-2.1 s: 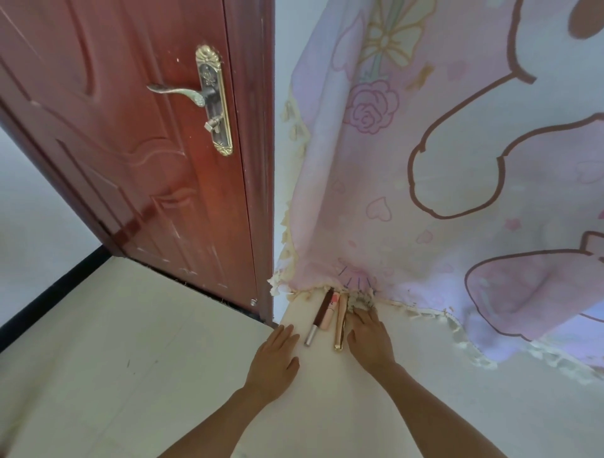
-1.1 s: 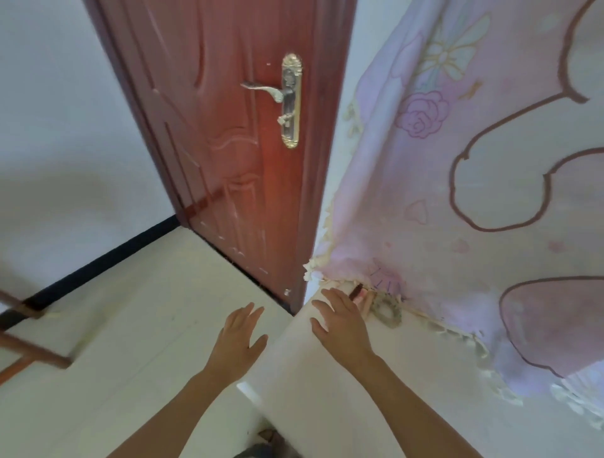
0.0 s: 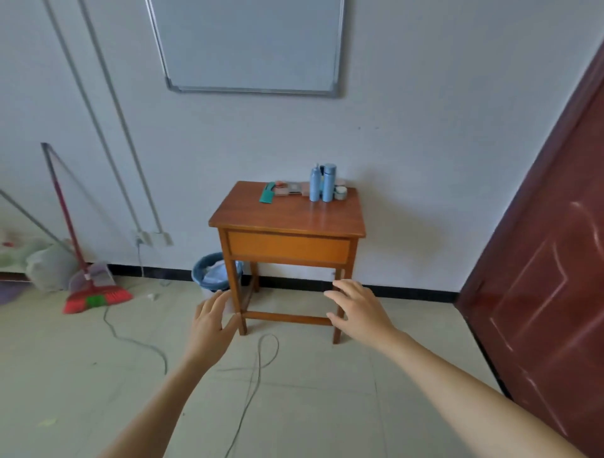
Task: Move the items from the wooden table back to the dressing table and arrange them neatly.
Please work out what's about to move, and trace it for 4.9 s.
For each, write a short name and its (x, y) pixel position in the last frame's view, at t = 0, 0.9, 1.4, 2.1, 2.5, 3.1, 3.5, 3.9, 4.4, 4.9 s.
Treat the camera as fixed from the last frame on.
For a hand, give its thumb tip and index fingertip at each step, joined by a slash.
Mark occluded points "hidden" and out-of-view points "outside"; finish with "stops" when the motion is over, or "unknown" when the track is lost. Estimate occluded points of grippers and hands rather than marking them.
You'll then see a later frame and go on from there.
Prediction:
teal wide-tooth comb: (269, 193) (269, 193) (269, 193) (267, 189) (267, 193) (276, 185) (266, 182) (269, 187) (307, 224) (354, 338)
teal rat-tail comb: hidden (264, 195) (264, 195) (264, 195) (265, 194) (267, 193) (246, 189) (243, 186) (287, 210) (337, 300)
left hand: (238, 310)/(230, 287) (221, 205)/(212, 196) (220, 187)/(218, 181) (245, 198)/(245, 197) (248, 194)/(247, 195) (268, 198)/(258, 198) (243, 192)/(238, 192) (235, 190)/(235, 190) (274, 214)/(278, 211) (314, 303)/(320, 299)
right hand: (327, 309)/(323, 286) (272, 200)/(268, 192) (257, 184)/(259, 180) (258, 192)/(270, 190) (262, 199)/(273, 191) (274, 188)/(279, 182) (262, 188)/(267, 179) (261, 193)/(271, 182) (290, 233)/(311, 223) (312, 350)/(345, 349)

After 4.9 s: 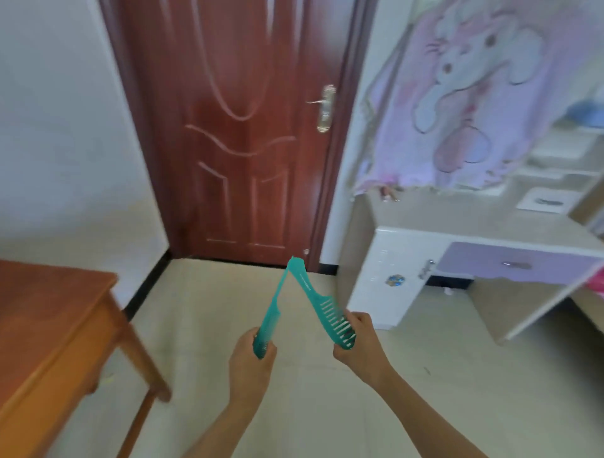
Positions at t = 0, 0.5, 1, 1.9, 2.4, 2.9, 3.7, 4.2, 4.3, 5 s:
teal wide-tooth comb: (321, 304) (445, 263) (462, 240) (458, 214) (448, 198) (433, 195) (419, 197) (423, 194) (423, 194) hidden
teal rat-tail comb: (272, 314) (385, 239) (409, 219) (420, 207) (413, 194) (417, 195) (415, 195) (415, 195) (415, 195) hidden
left hand: (269, 344)/(266, 333) (380, 261)/(380, 252) (405, 233)/(405, 230) (422, 216)/(417, 216) (417, 200)/(410, 204) (419, 206)/(413, 212) (410, 217)/(401, 225) (406, 206)/(395, 201) (403, 204)/(392, 196) (416, 179)/(384, 179)
right hand: (334, 348)/(336, 312) (451, 299)/(454, 273) (465, 262)/(472, 246) (465, 229)/(463, 218) (453, 210)/(452, 200) (438, 206)/(435, 198) (421, 206)/(421, 200) (427, 196)/(424, 190) (425, 193)/(421, 185) (410, 183)/(397, 179)

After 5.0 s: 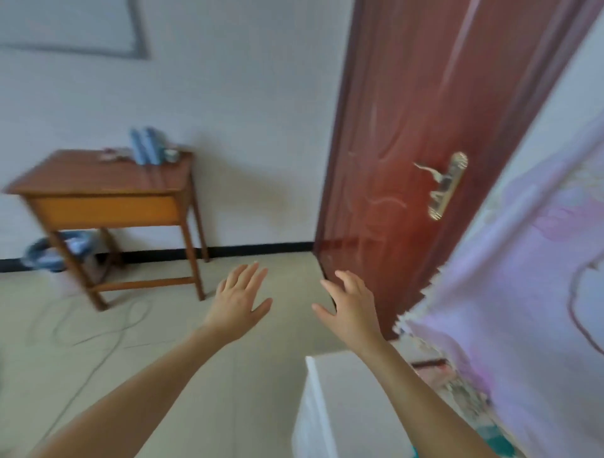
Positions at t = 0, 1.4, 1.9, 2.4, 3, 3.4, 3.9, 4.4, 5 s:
small round red cosmetic pot: hidden (108, 150) (108, 150) (108, 150) (108, 150) (108, 150) (96, 149) (82, 147) (113, 152)
small clear square makeup compact: hidden (107, 156) (107, 156) (107, 156) (107, 156) (102, 158) (106, 158) (102, 156) (129, 169)
left hand: (274, 298)/(266, 262) outside outside outside (74, 159)/(74, 154) (81, 150)/(84, 154) (100, 151)/(108, 153) (82, 147)/(90, 141) (110, 152)/(123, 147)
right hand: (312, 320)/(322, 303) outside (11, 147)/(12, 134) (49, 162)/(56, 155) (99, 155)/(100, 147) (98, 158)/(103, 152) (99, 158)/(107, 151) (94, 156)/(103, 149) (117, 168)/(132, 160)

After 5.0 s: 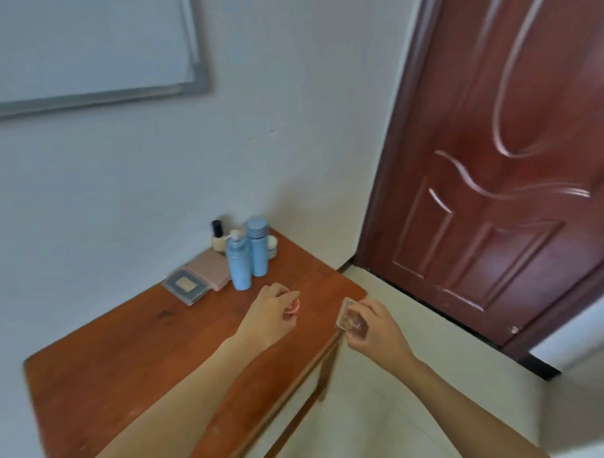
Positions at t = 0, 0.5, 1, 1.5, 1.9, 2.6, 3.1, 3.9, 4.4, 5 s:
small round red cosmetic pot: (292, 305) outside outside outside outside outside outside outside stops
small clear square makeup compact: (352, 318) outside outside outside outside outside outside outside outside outside
left hand: (294, 310)/(299, 285) outside outside outside outside outside outside outside outside outside
right hand: (345, 332)/(345, 300) outside outside outside outside outside outside outside outside outside

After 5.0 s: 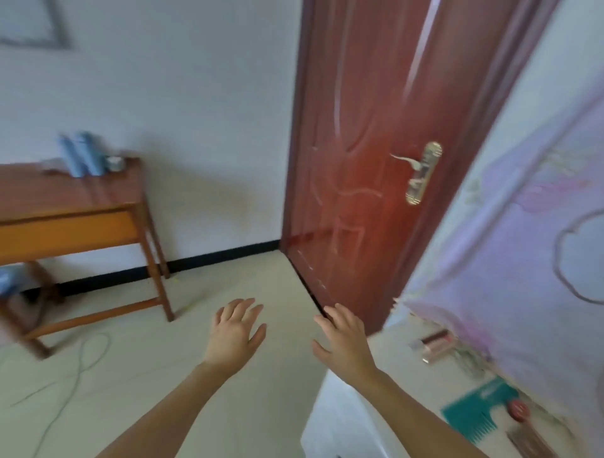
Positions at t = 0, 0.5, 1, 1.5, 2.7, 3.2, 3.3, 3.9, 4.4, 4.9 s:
dark makeup palette with label: hidden (51, 165) (51, 165) (51, 165) (51, 165) (51, 165) (51, 165) (29, 167) outside outside
dusty pink rectangular palette: hidden (69, 163) (69, 163) (69, 163) (69, 163) (71, 159) (72, 161) (54, 164) (31, 175) (30, 175)
left hand: (264, 324)/(260, 316) outside outside outside (3, 173)/(7, 169) (28, 169)/(36, 164) (35, 168)/(44, 162) (15, 171)/(29, 167) outside outside
right hand: (314, 345)/(317, 335) (50, 280)/(71, 267) (19, 181)/(15, 159) (4, 188)/outside (34, 161)/(38, 157) (59, 157)/(67, 159) (60, 159)/(70, 159) (39, 162)/(54, 159) (17, 179)/(31, 168) (15, 178)/(34, 166)

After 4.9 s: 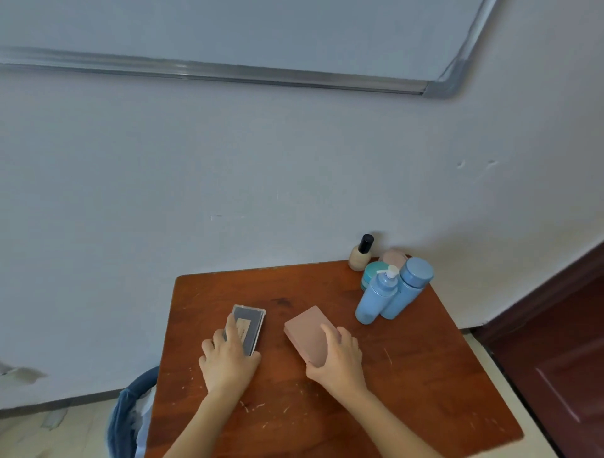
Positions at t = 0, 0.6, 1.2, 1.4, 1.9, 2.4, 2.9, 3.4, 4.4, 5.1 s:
dark makeup palette with label: (243, 330) (363, 404) outside hidden hidden hidden hidden hidden hidden hidden
dusty pink rectangular palette: (312, 336) outside hidden hidden hidden hidden hidden hidden hidden hidden
left hand: (258, 343)/(226, 309) (367, 435)/(360, 372) outside unknown
right hand: (305, 358)/(320, 318) outside/(452, 451) unknown

